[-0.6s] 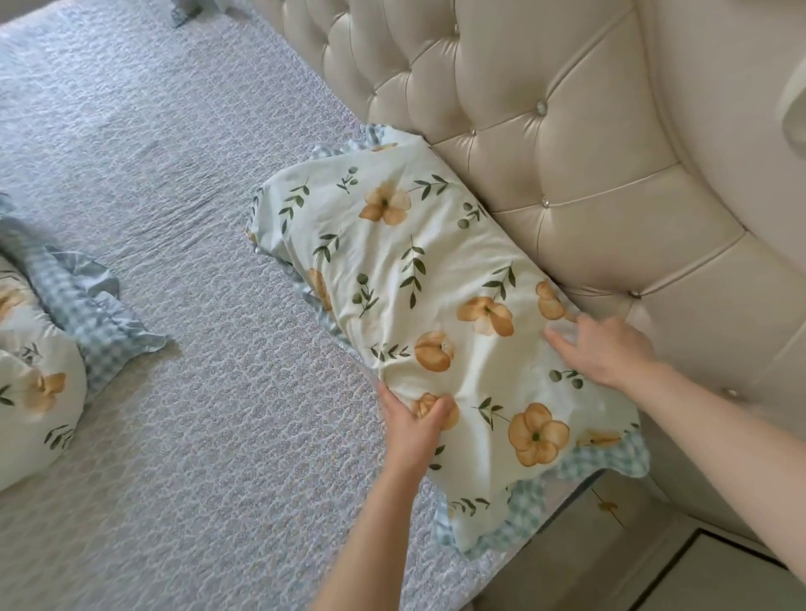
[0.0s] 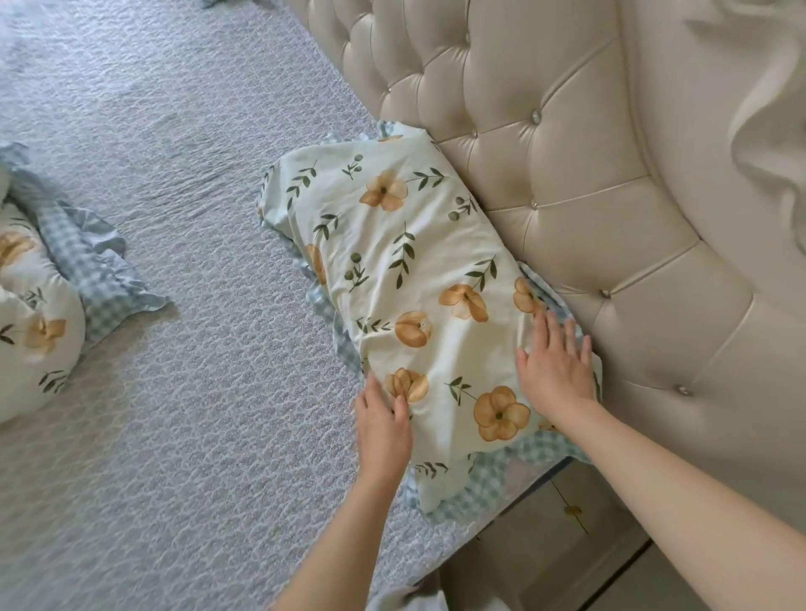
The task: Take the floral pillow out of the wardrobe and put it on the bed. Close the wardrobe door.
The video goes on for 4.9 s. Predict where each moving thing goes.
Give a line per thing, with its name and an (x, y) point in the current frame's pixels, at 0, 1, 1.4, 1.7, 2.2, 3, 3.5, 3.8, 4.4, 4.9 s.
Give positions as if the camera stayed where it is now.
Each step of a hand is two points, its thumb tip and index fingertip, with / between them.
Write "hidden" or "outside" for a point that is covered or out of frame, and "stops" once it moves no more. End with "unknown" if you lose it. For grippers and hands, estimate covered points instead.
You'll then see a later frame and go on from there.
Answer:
floral pillow: (422, 309) (442, 320) (442, 320) hidden hidden hidden hidden hidden hidden hidden
left hand: (400, 394)/(371, 370) outside outside outside unknown
right hand: (522, 344)/(547, 310) (459, 546)/(431, 492) outside outside unknown

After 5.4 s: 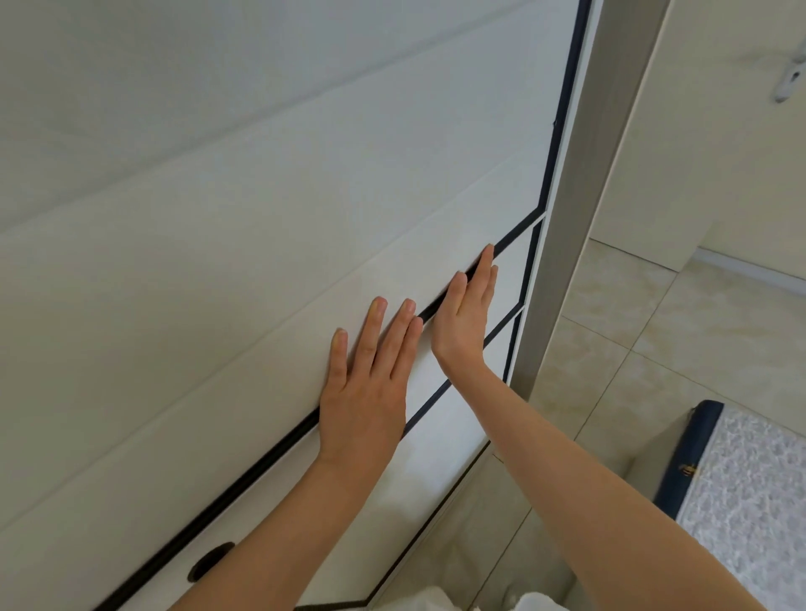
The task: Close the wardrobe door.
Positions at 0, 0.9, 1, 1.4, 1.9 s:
white sliding wardrobe door with black trim: (290, 265) (379, 193) (387, 188) (399, 178) (384, 188)
left hand: (383, 372)/(410, 306) (482, 280)/(508, 227) (491, 272)/(517, 221) (495, 267)/(520, 214) (497, 282)/(518, 226)
right hand: (465, 273)/(489, 246) (540, 210)/(556, 187) (545, 204)/(562, 182) (550, 199)/(568, 177) (551, 211)/(575, 191)

